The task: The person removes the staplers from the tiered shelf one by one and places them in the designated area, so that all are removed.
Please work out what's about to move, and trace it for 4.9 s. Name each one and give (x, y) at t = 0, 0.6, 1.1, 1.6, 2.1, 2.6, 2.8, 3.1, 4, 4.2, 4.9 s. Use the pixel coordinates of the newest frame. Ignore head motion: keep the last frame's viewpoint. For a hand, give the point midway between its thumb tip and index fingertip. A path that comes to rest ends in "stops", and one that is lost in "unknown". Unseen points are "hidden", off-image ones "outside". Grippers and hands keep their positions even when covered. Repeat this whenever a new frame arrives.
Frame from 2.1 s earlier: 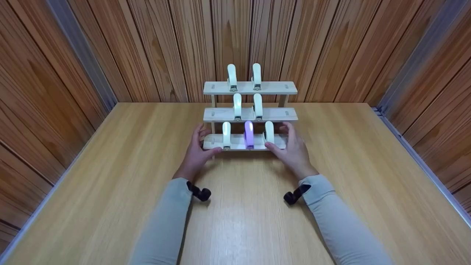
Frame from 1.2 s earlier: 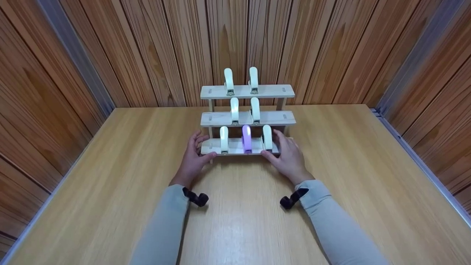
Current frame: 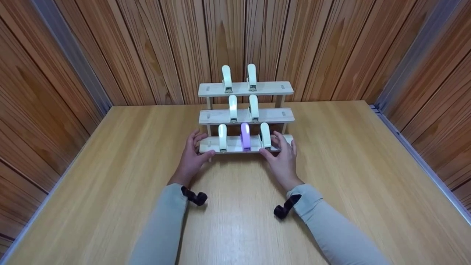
pale green stapler: (265, 135) (265, 135) (265, 135) (274, 132) (281, 130) (291, 128) (296, 128) (305, 128) (315, 130) stops
right hand: (270, 140) (267, 141) (268, 141) (277, 138) (284, 135) (295, 134) (299, 134) (308, 133) (318, 135) stops

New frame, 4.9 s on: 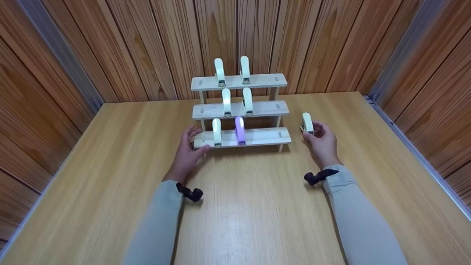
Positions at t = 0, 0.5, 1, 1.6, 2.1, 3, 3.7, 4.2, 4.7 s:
pale green stapler: (307, 123) (306, 119) (306, 115) stops
right hand: (311, 128) (310, 124) (311, 121) (312, 119) (313, 119) (322, 117) (306, 124) (289, 127) (272, 131)

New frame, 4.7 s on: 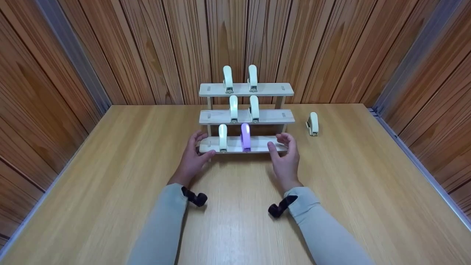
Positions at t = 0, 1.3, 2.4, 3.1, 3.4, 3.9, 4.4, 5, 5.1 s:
purple stapler: (246, 136) (246, 136) (246, 135) (252, 134) (257, 136) (270, 136) (281, 136) (294, 134) (296, 135)
right hand: (277, 139) (250, 141) (250, 142) (256, 142) (261, 143) (273, 143) (285, 143) (298, 142) (300, 141)

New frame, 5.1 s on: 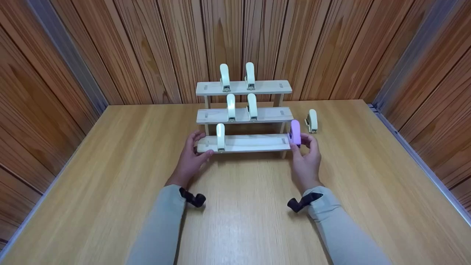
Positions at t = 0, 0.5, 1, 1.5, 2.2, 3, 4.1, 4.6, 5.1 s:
purple stapler: (295, 132) (304, 132) (315, 132) (325, 130) (333, 126) (333, 124) stops
right hand: (299, 139) (309, 138) (321, 136) (332, 134) (339, 129) (338, 127) (338, 124) (341, 121) (325, 121)

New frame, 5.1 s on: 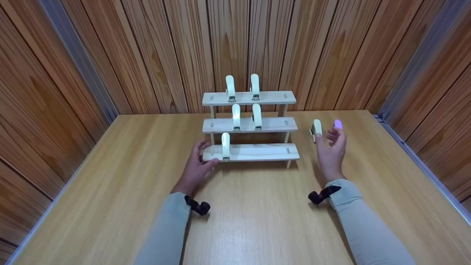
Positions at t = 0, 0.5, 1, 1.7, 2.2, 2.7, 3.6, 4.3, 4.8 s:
right hand: (329, 131) (312, 134) (286, 141) (252, 148) (241, 149) (231, 150) (228, 152) stops

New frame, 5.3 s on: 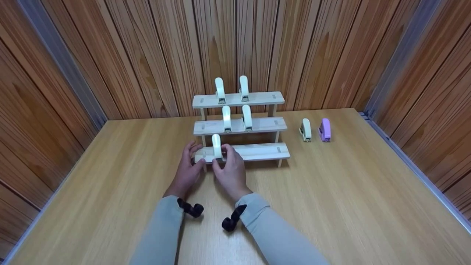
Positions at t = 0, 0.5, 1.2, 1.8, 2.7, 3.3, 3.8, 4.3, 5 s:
pale green stapler: (216, 146) (216, 145) (219, 143) (227, 139) (257, 134) (271, 130) (282, 124) (299, 118) (328, 115)
right hand: (220, 154) (221, 152) (223, 149) (230, 145) (261, 141) (277, 136) (288, 130) (304, 123) (334, 119)

